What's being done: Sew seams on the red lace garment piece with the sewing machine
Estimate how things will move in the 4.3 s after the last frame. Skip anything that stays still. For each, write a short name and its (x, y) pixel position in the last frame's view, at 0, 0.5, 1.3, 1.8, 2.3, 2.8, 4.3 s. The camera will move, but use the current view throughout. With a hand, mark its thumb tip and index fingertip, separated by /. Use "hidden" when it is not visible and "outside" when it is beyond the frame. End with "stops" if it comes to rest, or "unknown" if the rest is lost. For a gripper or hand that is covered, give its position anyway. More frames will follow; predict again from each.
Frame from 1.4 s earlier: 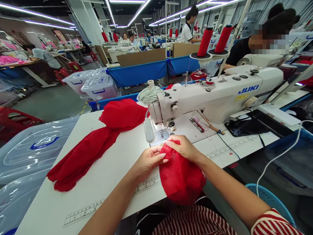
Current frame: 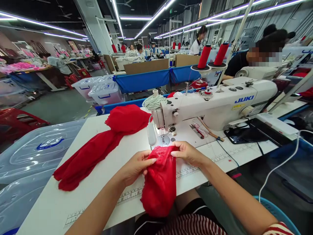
red lace garment piece: (160, 180) (163, 175) (173, 176) (179, 169) (176, 171) (175, 171) (160, 153)
left hand: (160, 160)/(160, 161) (163, 150)/(155, 155) (169, 159)/(167, 164) (167, 149)/(168, 146) (164, 146)/(166, 148) (161, 144)/(158, 149) (152, 142)/(153, 138)
right hand: (170, 155)/(169, 154) (169, 150)/(170, 149) (171, 141)/(173, 148) (176, 148)/(178, 155) (171, 153)/(173, 157) (171, 156)/(174, 163) (175, 158)/(177, 158)

